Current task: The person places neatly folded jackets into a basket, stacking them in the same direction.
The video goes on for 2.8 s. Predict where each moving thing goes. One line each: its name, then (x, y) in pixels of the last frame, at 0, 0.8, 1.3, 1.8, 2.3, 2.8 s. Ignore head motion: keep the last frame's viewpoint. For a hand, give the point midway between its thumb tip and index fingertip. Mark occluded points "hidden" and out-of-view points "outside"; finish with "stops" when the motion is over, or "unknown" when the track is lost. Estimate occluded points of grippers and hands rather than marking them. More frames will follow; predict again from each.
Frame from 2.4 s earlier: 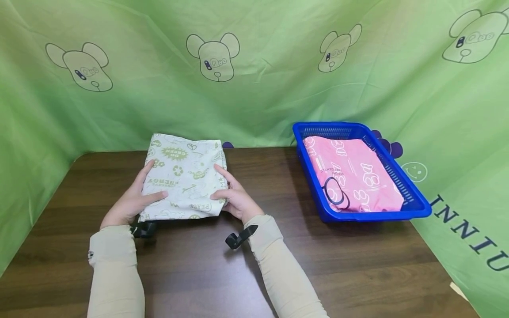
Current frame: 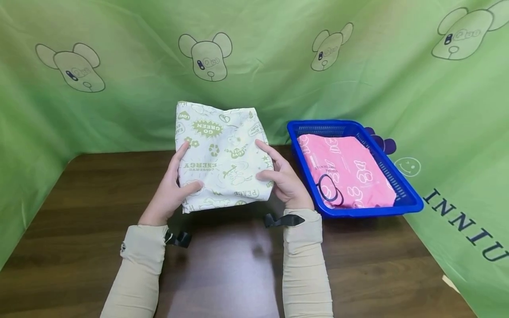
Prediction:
white folded jacket with green print: (224, 158) (239, 156) (261, 148) (288, 150) (304, 151) (328, 157)
left hand: (208, 162) (221, 159) (240, 157) (265, 160) (282, 160) (309, 164)
right hand: (270, 158) (290, 152) (315, 148) (339, 149) (357, 148) (383, 153)

